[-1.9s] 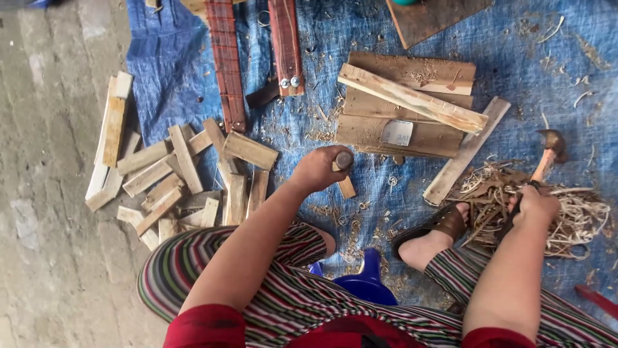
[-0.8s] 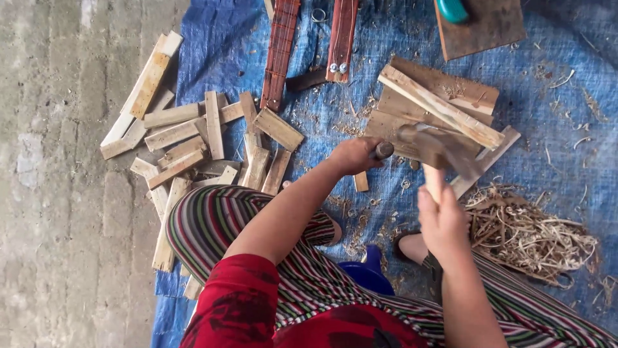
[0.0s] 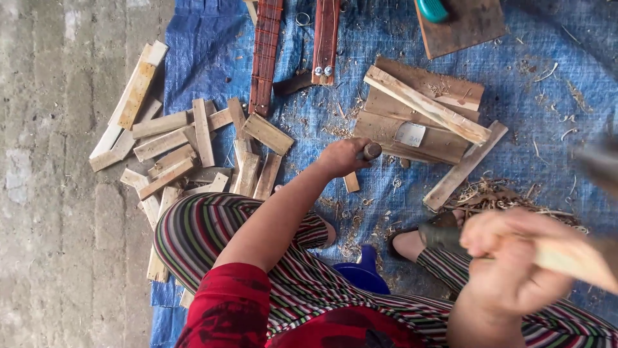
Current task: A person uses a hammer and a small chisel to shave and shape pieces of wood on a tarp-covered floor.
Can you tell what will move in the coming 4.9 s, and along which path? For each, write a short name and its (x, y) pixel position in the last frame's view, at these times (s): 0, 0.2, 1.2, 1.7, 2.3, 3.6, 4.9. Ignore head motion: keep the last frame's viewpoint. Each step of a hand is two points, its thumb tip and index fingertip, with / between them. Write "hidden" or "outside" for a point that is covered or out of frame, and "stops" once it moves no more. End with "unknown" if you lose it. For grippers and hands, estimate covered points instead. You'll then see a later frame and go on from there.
claw hammer with wooden handle and black grip: (550, 253) (433, 188) (495, 211) (407, 196) (520, 224) (381, 213) (387, 206)
small chisel with dark wooden handle: (367, 153) (367, 153) (366, 153) (370, 160) (399, 178) (348, 144) (351, 145)
small narrow wood block: (351, 180) (351, 180) (351, 180) (351, 180) (348, 174) (365, 171) (367, 171)
left hand: (370, 167)/(372, 147) (369, 166)/(370, 147) (371, 166)/(369, 144) (363, 169)/(364, 143) (393, 190)/(401, 184) (365, 148)/(351, 143) (367, 152)/(355, 149)
right hand: (513, 232)/(513, 225) (411, 191)/(413, 189) (460, 208)/(478, 195) (391, 194)/(396, 195) (494, 219)/(496, 226) (372, 206)/(374, 205) (378, 199)/(383, 200)

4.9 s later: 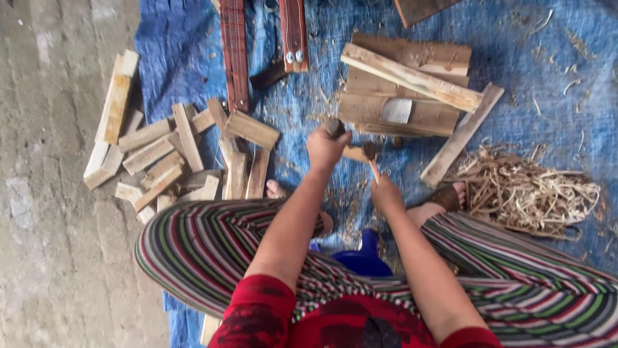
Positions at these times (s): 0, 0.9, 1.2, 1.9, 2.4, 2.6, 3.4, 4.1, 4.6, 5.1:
claw hammer with wooden handle and black grip: (380, 188) (380, 182) (378, 180) (384, 183) (396, 205) (394, 203) (387, 184) (387, 183) (396, 174) (385, 194)
small chisel with dark wooden handle: (334, 130) (317, 136) (309, 134) (337, 130) (398, 184) (381, 164) (313, 129) (338, 129) (344, 138) (352, 145)
left hand: (352, 135)/(339, 133) (332, 137)/(328, 130) (322, 131)/(317, 127) (355, 134)/(351, 128) (406, 189)/(404, 176) (391, 163)/(388, 156) (323, 118)/(315, 114) (352, 137)/(348, 121) (357, 150)/(344, 135) (363, 155)/(352, 140)
right hand: (370, 182)/(377, 182) (370, 183)/(376, 181) (364, 171)/(373, 170) (372, 181)/(379, 179) (379, 178)/(385, 177) (376, 179)/(382, 177) (376, 181)/(382, 177) (377, 182)/(383, 179) (386, 165)/(388, 169) (371, 190)/(380, 192)

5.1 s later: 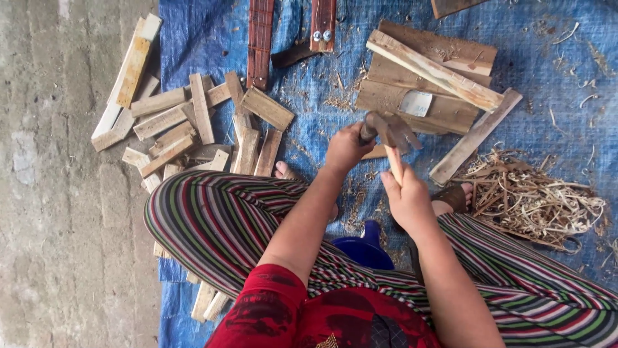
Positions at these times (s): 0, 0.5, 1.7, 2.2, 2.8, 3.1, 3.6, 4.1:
claw hammer with wooden handle and black grip: (399, 178) (402, 180) (397, 221) stops
small chisel with dark wooden handle: (366, 133) (368, 133) (360, 109) (312, 107) (324, 108) (337, 111) (343, 103) (351, 113)
small narrow wood block: (376, 152) (376, 152) (407, 158) (428, 152) (406, 151) (410, 150) (405, 162) (398, 140)
left hand: (375, 145)/(366, 128) (375, 145)/(365, 131) (374, 121)/(379, 105) (309, 99)/(305, 97) (339, 102)/(334, 98) (356, 113)/(350, 104) (360, 107)/(355, 101) (360, 118)/(363, 115)
right hand: (386, 173)/(393, 177) (386, 176)/(392, 179) (421, 162)/(423, 155) (438, 163)/(446, 150) (411, 174)/(420, 162) (417, 171)/(427, 160) (422, 165)/(427, 161) (430, 145)/(431, 143)

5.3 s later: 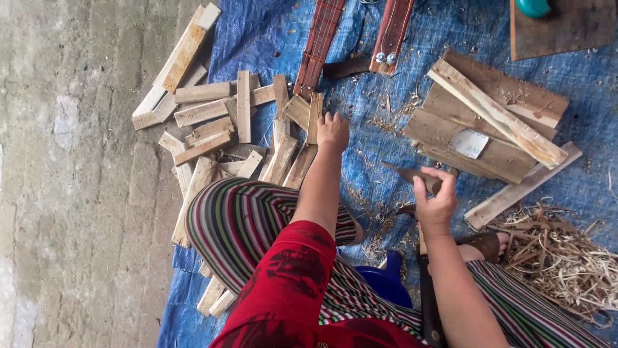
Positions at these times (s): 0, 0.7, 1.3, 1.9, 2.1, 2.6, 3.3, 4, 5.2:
claw hammer with wooden handle and black grip: (425, 259) (425, 259) (425, 259) (425, 259) (424, 259) (452, 249) (499, 260) (452, 231) (451, 233)
small chisel with dark wooden handle: (417, 178) (430, 184) (460, 196) (418, 170) (407, 166) (403, 159) (406, 162) stops
wide flat wood block: (299, 111) (348, 103) (396, 177) (412, 184) stops
left hand: (344, 129)/(344, 127) (358, 102)/(347, 103) (377, 160)/(380, 152) (411, 181)/(423, 162) (407, 178)/(418, 162) (402, 169)/(412, 155) (403, 170)/(416, 157) (419, 181)/(409, 166) (411, 179)/(412, 163)
right hand: (414, 174)/(430, 171) (436, 179)/(449, 177) (449, 187)/(470, 185) (425, 214)/(450, 202) (411, 246)/(428, 236) (442, 229)/(444, 216) (488, 256)/(475, 236) (441, 225)/(436, 228) (441, 225)/(433, 224)

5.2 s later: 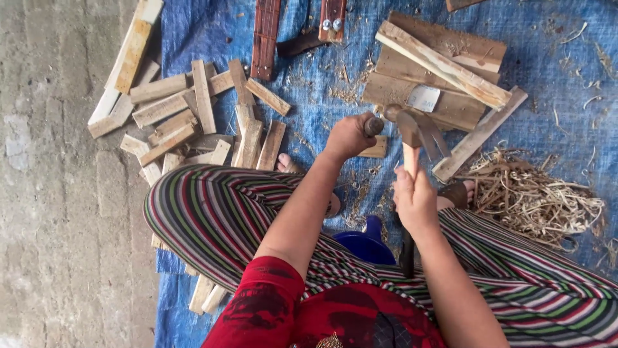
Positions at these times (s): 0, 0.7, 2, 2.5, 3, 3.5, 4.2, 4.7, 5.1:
claw hammer with wooden handle and black grip: (411, 177) (397, 173) (402, 173) (401, 173) (458, 173) (448, 179) (403, 169) (397, 167) (398, 167)
small chisel with dark wooden handle: (371, 128) (364, 126) (358, 117) (360, 117) (370, 122) (371, 124) (357, 116) (342, 111) (347, 113)
left hand: (374, 141)/(373, 126) (371, 138)/(376, 121) (372, 126)/(355, 112) (375, 128)/(356, 116) (380, 133)/(362, 121) (380, 137)/(363, 123) (374, 127)/(359, 114) (353, 116)/(340, 108) (358, 117)/(343, 109)
right hand: (402, 171)/(395, 174) (387, 164)/(389, 168) (394, 163)/(394, 164) (395, 162)/(393, 167) (439, 180)/(435, 166) (426, 179)/(415, 168) (394, 159)/(394, 167) stops

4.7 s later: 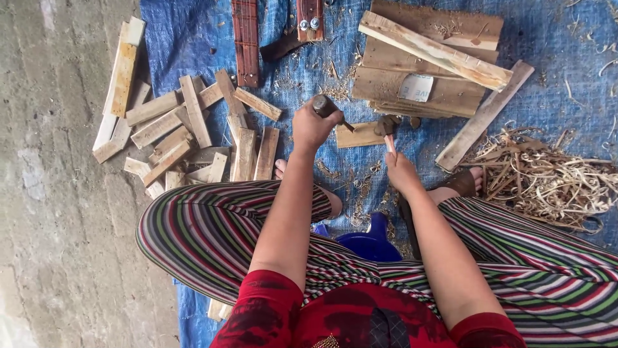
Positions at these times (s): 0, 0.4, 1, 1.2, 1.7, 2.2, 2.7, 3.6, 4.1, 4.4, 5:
claw hammer with wooden handle and black grip: (395, 163) (394, 163) (394, 163) (393, 163) (430, 151) (399, 181) (395, 168) stops
small chisel with dark wooden handle: (330, 111) (335, 113) (338, 115) (338, 117) (345, 116) (356, 120) (355, 121) (335, 112) stops
left hand: (342, 116)/(328, 108) (347, 116)/(331, 110) (355, 120)/(336, 111) (356, 124)/(339, 113) (364, 124)/(345, 112) (368, 131)/(351, 115) (369, 130)/(353, 117) (350, 119)/(333, 113) (350, 120)/(331, 108) (350, 120)/(331, 113) (352, 119)/(328, 117)
right hand: (388, 154)/(389, 162) (388, 155)/(390, 161) (386, 155)/(389, 163) (386, 156)/(388, 163) (423, 150)/(405, 153) (393, 186)/(389, 179) (389, 165)/(380, 170) (389, 154)/(385, 162) stops

